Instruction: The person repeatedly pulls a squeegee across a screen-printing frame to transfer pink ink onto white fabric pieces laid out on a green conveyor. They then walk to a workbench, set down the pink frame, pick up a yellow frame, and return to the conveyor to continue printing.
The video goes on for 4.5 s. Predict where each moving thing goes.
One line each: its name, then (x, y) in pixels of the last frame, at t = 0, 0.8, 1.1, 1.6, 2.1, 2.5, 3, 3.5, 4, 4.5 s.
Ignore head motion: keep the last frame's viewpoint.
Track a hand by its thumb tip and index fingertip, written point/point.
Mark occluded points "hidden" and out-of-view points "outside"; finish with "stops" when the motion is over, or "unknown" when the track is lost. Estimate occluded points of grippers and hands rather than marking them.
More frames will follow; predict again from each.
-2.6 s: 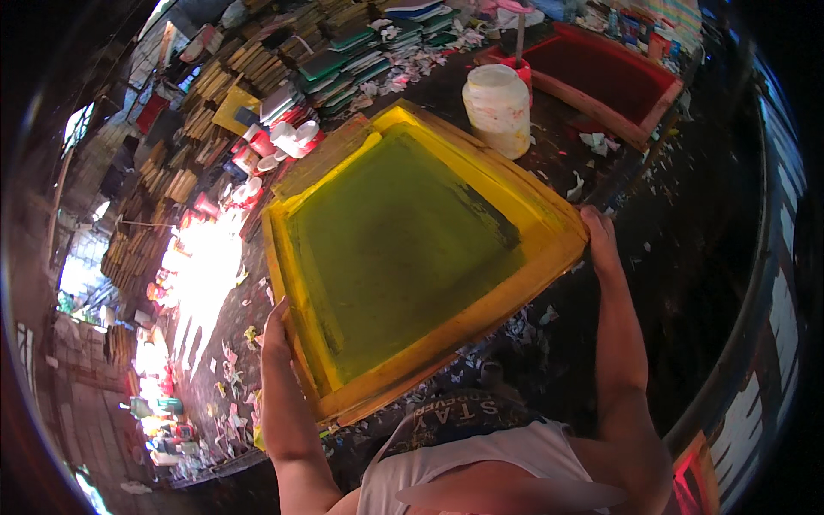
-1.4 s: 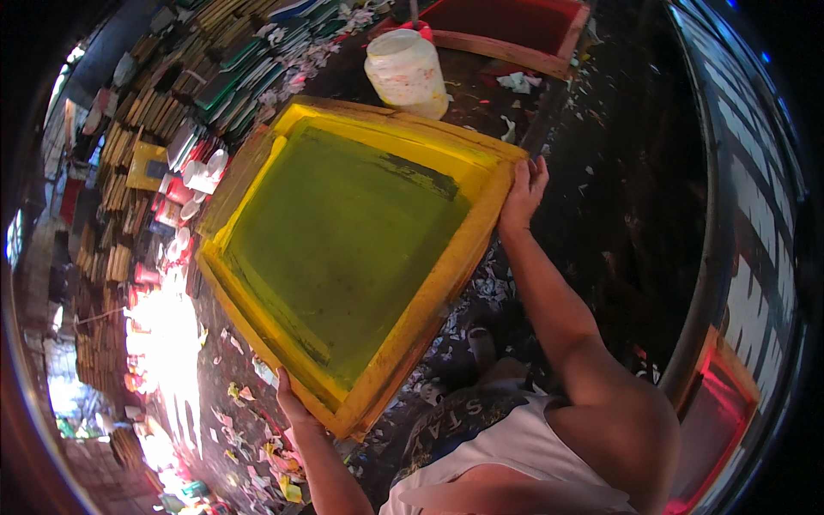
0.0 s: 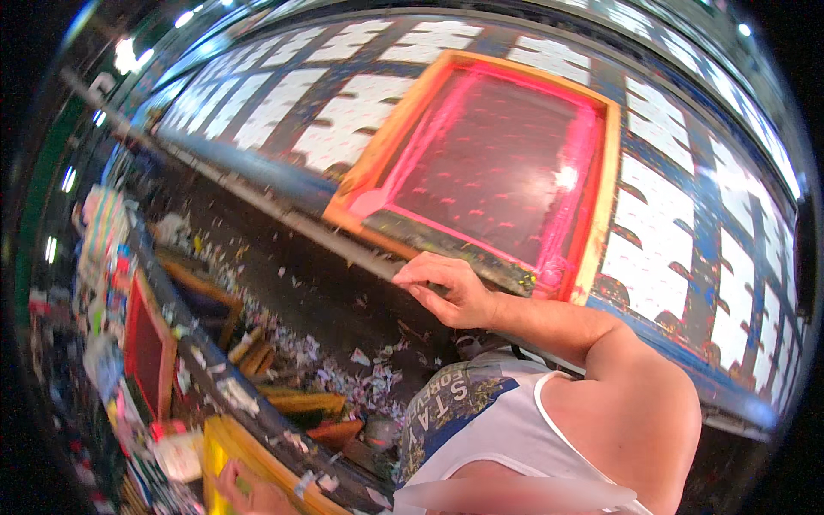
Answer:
pink screen-printing frame: (487, 167) (506, 147) (505, 147) (563, 208) (688, 404) (682, 507) hidden hidden hidden outside
dark ink-stained wooden squeegee: (451, 251) (452, 255) (452, 258) (478, 286) (577, 410) (617, 469) outside outside outside outside
left hand: (233, 467)/(220, 466) (382, 150)/(370, 145) (382, 157)/(373, 151) (436, 140)/(436, 129) (646, 270)/(650, 254) (732, 357)/(738, 345) unknown
right hand: (416, 290)/(402, 281) (595, 291)/(606, 276) (605, 286)/(611, 273) (596, 309)/(628, 297) (633, 480)/(658, 477) outside outside outside outside outside

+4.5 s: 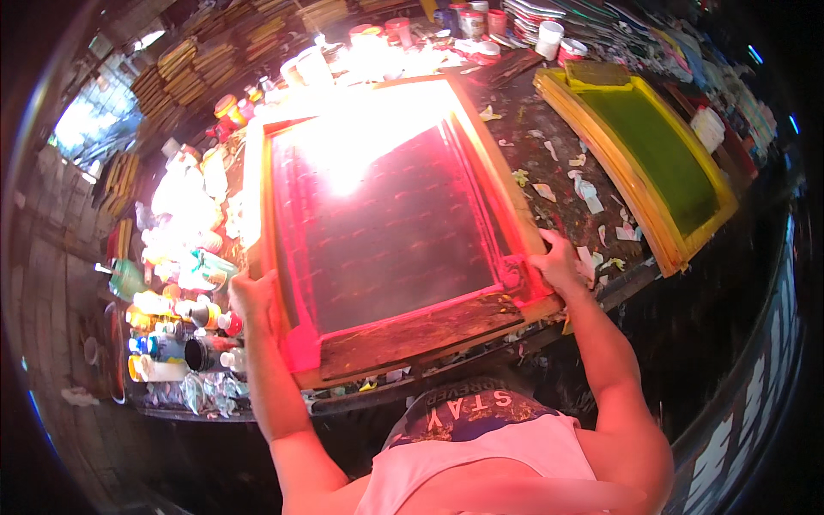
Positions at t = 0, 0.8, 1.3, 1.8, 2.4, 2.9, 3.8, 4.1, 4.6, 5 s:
pink screen-printing frame: (384, 219) (390, 242) (431, 216) stops
left hand: (273, 273)/(257, 282) (302, 279)/(279, 277) (292, 394)/(284, 387) (327, 396)/(325, 384) (464, 416)/(487, 410) (622, 392)/(635, 387) (752, 334)/(757, 335) (768, 310)/(772, 311) (780, 253)/(785, 246) (726, 137)/(707, 123)
right hand: (531, 257)/(531, 232) (554, 234)/(553, 209) (531, 216)/(522, 196) (437, 358)/(418, 356) (548, 441)/(549, 425) (662, 419)/(671, 404) (735, 392)/(744, 379) (750, 363)/(755, 354) (778, 307)/(780, 297) (777, 242)/(778, 233)

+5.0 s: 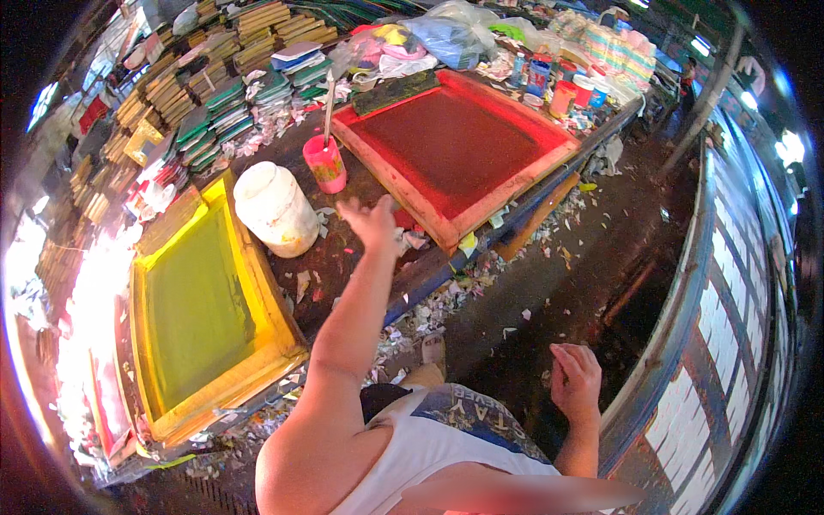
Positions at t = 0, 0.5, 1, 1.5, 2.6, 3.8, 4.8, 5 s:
dark ink-stained wooden squeegee: (104, 448) (104, 448) (104, 448) (104, 448) (104, 448) (104, 448) (117, 444) (116, 437)
pink ink jar with a stirring stick: (326, 165) (317, 170) (331, 153) (340, 379) outside hidden (92, 468) (88, 463)
left hand: (388, 196)/(342, 196) (343, 176)/(303, 177) (363, 164)/(328, 160) (415, 366)/(310, 364) outside unknown
right hand: (561, 362)/(557, 347) (592, 274)/(585, 258) (568, 210)/(558, 200) (489, 186)/(476, 187) (142, 447)/(139, 463) (109, 460)/(107, 463) (125, 448)/(119, 443) (122, 438)/(117, 432)

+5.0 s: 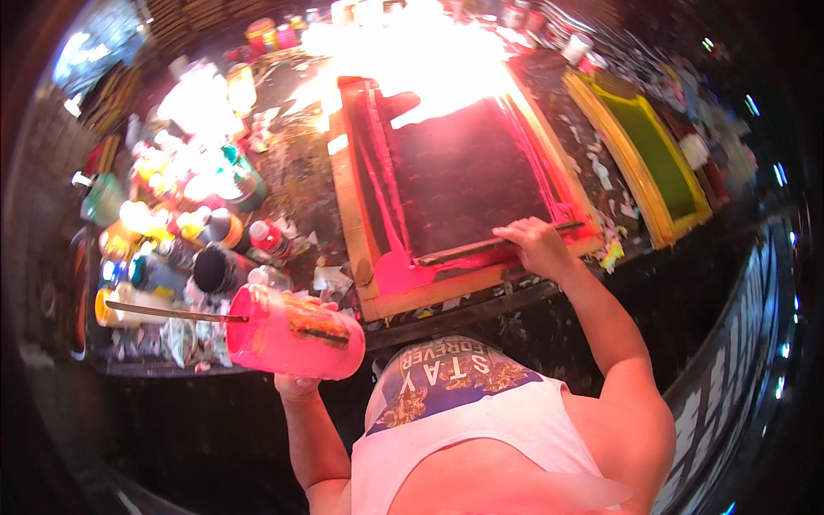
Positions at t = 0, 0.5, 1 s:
dark ink-stained wooden squeegee: (496, 242) (505, 205) (444, 73)
pink ink jar with a stirring stick: (296, 332) (304, 305) (334, 329)
left hand: (292, 381)/(288, 291) (318, 350)/(288, 263) (374, 369)/(303, 299)
right hand: (518, 244)/(500, 232) (518, 211)/(505, 203) (455, 78)/(444, 75)

